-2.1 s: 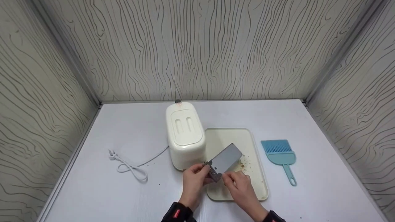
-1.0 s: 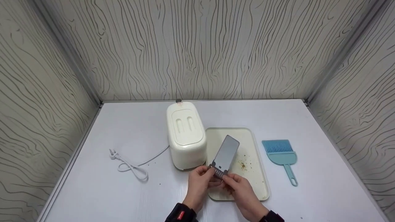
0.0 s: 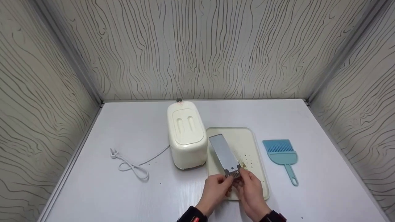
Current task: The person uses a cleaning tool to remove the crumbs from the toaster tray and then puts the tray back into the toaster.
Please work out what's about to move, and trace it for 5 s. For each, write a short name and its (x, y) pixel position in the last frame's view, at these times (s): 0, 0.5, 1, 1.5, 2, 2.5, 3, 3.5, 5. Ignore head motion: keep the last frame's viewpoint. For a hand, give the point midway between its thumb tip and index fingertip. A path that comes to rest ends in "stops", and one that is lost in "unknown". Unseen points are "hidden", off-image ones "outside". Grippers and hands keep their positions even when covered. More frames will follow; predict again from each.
gray metal crumb tray: (225, 155) (225, 156) (228, 156) (230, 156) (230, 156) (229, 156) (228, 157) (228, 159) (214, 175)
left hand: (237, 187) (240, 188) (230, 180) (196, 141) (184, 135) (183, 135) (183, 135) (187, 136) (186, 130)
right hand: (245, 174) (246, 174) (247, 173) (250, 172) (251, 173) (250, 172) (249, 172) (248, 175) (233, 189)

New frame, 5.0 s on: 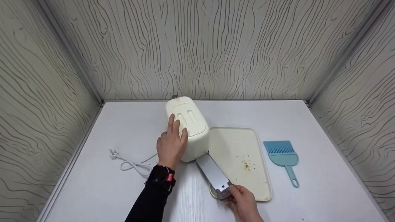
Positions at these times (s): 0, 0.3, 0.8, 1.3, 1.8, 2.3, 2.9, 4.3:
gray metal crumb tray: (214, 176) (211, 177) (207, 175) (205, 174) (205, 174) (204, 170) (200, 169) (195, 166)
left hand: (187, 130) (186, 129) (186, 128) (186, 128) (186, 128) (186, 127) (185, 127) (179, 126)
right hand: (234, 190) (230, 191) (224, 190) (221, 189) (221, 188) (218, 185) (212, 185) (207, 180)

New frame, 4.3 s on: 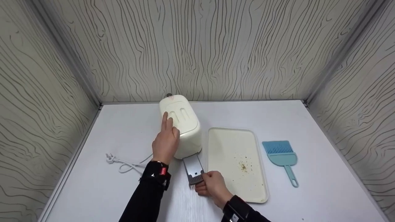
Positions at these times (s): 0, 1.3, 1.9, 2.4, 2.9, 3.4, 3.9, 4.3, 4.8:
gray metal crumb tray: (194, 168) (193, 167) (193, 163) (192, 162) (191, 160) stops
right hand: (206, 181) (205, 177) (204, 171) (203, 168) (202, 165) (201, 163) stops

